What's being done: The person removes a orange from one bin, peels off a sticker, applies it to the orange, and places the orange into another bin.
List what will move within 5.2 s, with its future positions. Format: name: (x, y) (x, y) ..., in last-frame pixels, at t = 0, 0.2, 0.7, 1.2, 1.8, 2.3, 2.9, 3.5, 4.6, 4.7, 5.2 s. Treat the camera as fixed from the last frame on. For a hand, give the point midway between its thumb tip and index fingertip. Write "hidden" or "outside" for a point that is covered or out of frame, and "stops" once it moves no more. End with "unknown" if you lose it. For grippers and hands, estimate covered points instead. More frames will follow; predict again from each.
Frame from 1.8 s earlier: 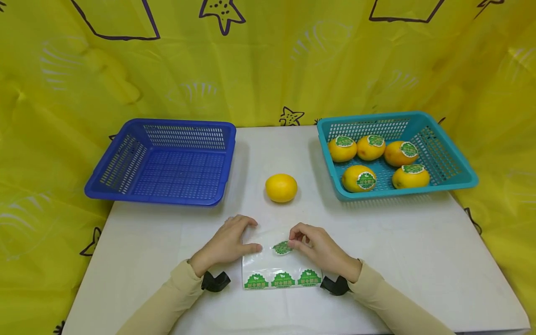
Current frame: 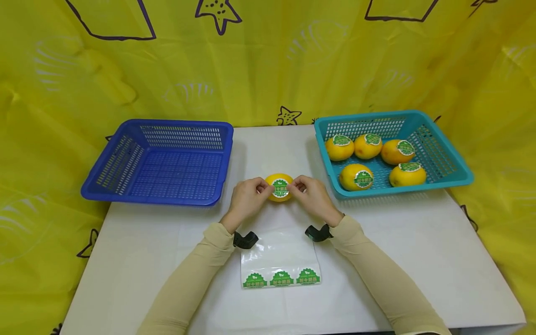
orange: (280, 187) (280, 187) (280, 187) (278, 186) (278, 187) (279, 186) (279, 186) (280, 189) (314, 176) (323, 173) (376, 151)
green and white sticker: (281, 189) (280, 188) (280, 187) (278, 188) (280, 188) (281, 186) (279, 187) (281, 191) (314, 178) (324, 175) (378, 149)
left hand: (274, 189) (274, 190) (273, 187) (278, 178) (278, 179) (278, 181) (279, 184) (279, 188) (313, 177) (323, 173) (376, 151)
right hand: (294, 188) (294, 188) (294, 187) (285, 177) (286, 176) (285, 183) (287, 181) (290, 183) (370, 163) (397, 159) (483, 160)

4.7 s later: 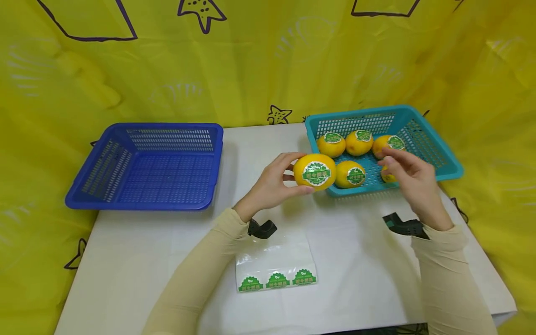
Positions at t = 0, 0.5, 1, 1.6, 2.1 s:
orange: (315, 172) (367, 148) (388, 152) (387, 163) (378, 173)
green and white sticker: (316, 174) (369, 146) (389, 152) (390, 159) (383, 171)
left hand: (315, 173) (367, 148) (389, 152) (387, 164) (379, 179)
right hand: (388, 155) (471, 154) (462, 162) stops

